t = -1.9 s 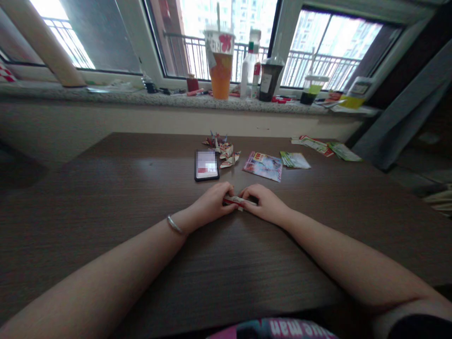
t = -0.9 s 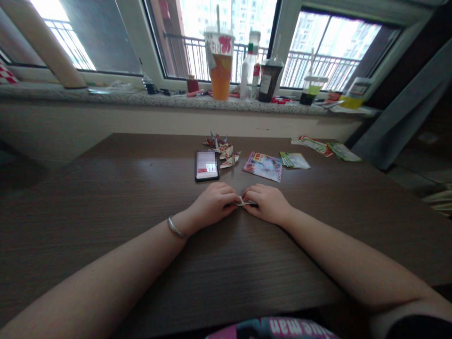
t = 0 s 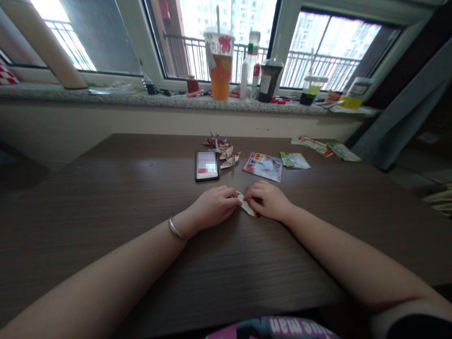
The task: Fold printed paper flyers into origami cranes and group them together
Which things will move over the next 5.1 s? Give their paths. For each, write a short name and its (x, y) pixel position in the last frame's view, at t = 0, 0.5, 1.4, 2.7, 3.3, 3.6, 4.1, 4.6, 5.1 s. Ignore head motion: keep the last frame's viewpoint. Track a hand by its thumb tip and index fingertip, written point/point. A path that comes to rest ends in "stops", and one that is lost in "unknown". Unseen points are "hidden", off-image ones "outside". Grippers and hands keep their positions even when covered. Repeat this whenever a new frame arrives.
partly folded printed paper crane: (245, 204) (241, 205) (240, 202) (240, 196) stops
left hand: (235, 205)/(240, 206) (237, 204)/(238, 203) (236, 204)/(237, 204) (236, 204)/(235, 204) (235, 202)/(237, 202) (238, 199)/(238, 204) (238, 199)/(235, 202) (239, 200)/(238, 192) (239, 200)/(241, 196)

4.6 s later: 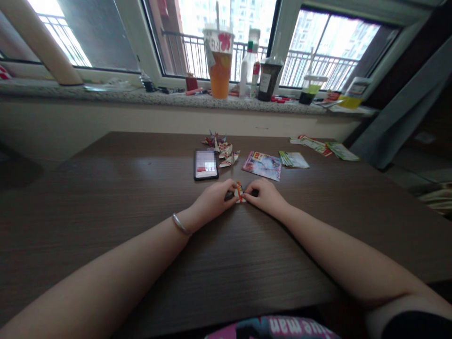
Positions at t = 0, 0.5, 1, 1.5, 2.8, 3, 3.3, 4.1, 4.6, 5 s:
left hand: (238, 199)/(237, 191) (239, 199)/(241, 195) (239, 199)/(239, 196) (235, 199)/(239, 198) (231, 201)/(230, 200) (232, 201)/(230, 200) (232, 202)/(230, 201) (232, 198)/(233, 194) (234, 199)/(234, 198) (234, 200)/(236, 198)
right hand: (243, 196)/(247, 198) (243, 196)/(246, 195) (244, 196)/(245, 195) (244, 198)/(244, 197) (244, 206)/(245, 207) (243, 208)/(245, 207) (246, 203)/(245, 204) (246, 196)/(245, 198) (244, 201)/(241, 196) (243, 201)/(241, 198)

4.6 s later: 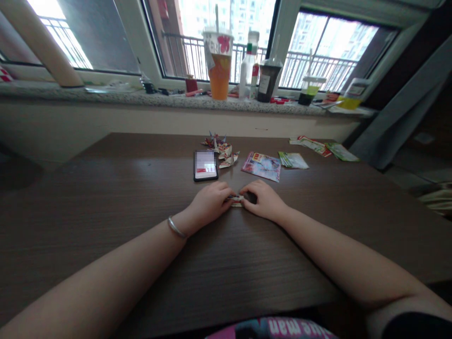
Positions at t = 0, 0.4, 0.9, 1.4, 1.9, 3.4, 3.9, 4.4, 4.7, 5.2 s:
left hand: (233, 200)/(234, 199) (233, 201)/(235, 199) (236, 204)/(233, 203) (235, 205)/(233, 203) (235, 204)/(230, 206) (226, 198)/(234, 203) (235, 204)/(237, 203) (233, 206)/(237, 206) stops
right hand: (243, 202)/(240, 197) (242, 202)/(240, 199) (243, 204)/(242, 201) (240, 204)/(244, 204) (242, 204)/(245, 205) (242, 204)/(241, 204) (243, 201)/(243, 202) (245, 206)/(242, 204) (244, 210)/(242, 205) (246, 204)/(244, 202)

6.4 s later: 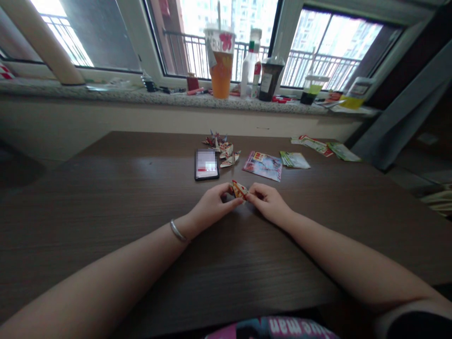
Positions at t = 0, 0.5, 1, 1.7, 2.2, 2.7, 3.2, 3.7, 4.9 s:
partly folded printed paper crane: (239, 191) (238, 191) (239, 196) (237, 203) (241, 195) (244, 197) (238, 196) (241, 201) (239, 201)
left hand: (243, 200)/(241, 194) (241, 195)/(242, 199) (241, 196)/(240, 206) (240, 194)/(237, 203) (239, 199)/(243, 185) (240, 196)/(236, 195) (240, 197)/(240, 189) (241, 197)/(239, 195) (245, 199)/(241, 197)
right hand: (246, 196)/(250, 202) (241, 200)/(244, 202) (241, 199)/(244, 207) (241, 203)/(243, 209) (242, 195)/(246, 203) (245, 192)/(247, 195) (244, 199)/(244, 200) stops

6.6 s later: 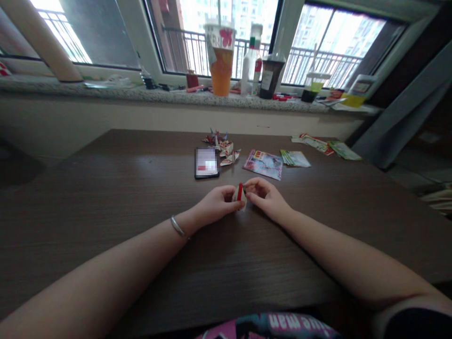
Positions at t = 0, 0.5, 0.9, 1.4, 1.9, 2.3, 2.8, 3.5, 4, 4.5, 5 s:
partly folded printed paper crane: (240, 195) (240, 197) (239, 204) (238, 206) (240, 203) (238, 198) (237, 196) (236, 195) (236, 193) (237, 198) (238, 200)
left hand: (247, 205)/(242, 203) (246, 206)/(245, 202) (245, 210)/(243, 211) (246, 210)/(242, 212) (246, 206)/(243, 208) (246, 199)/(240, 204) (245, 196)/(242, 197) (244, 194)/(241, 197) (243, 193)/(241, 195) (245, 197)/(243, 197) (247, 198)/(245, 201)
right hand: (244, 196)/(243, 188) (245, 196)/(245, 188) (246, 203)/(249, 199) (248, 205)/(246, 204) (249, 201)/(247, 202) (247, 198)/(246, 201) (246, 197)/(246, 199) (244, 200)/(245, 201) (243, 200)/(245, 195) (248, 196)/(244, 195) (243, 193)/(246, 195)

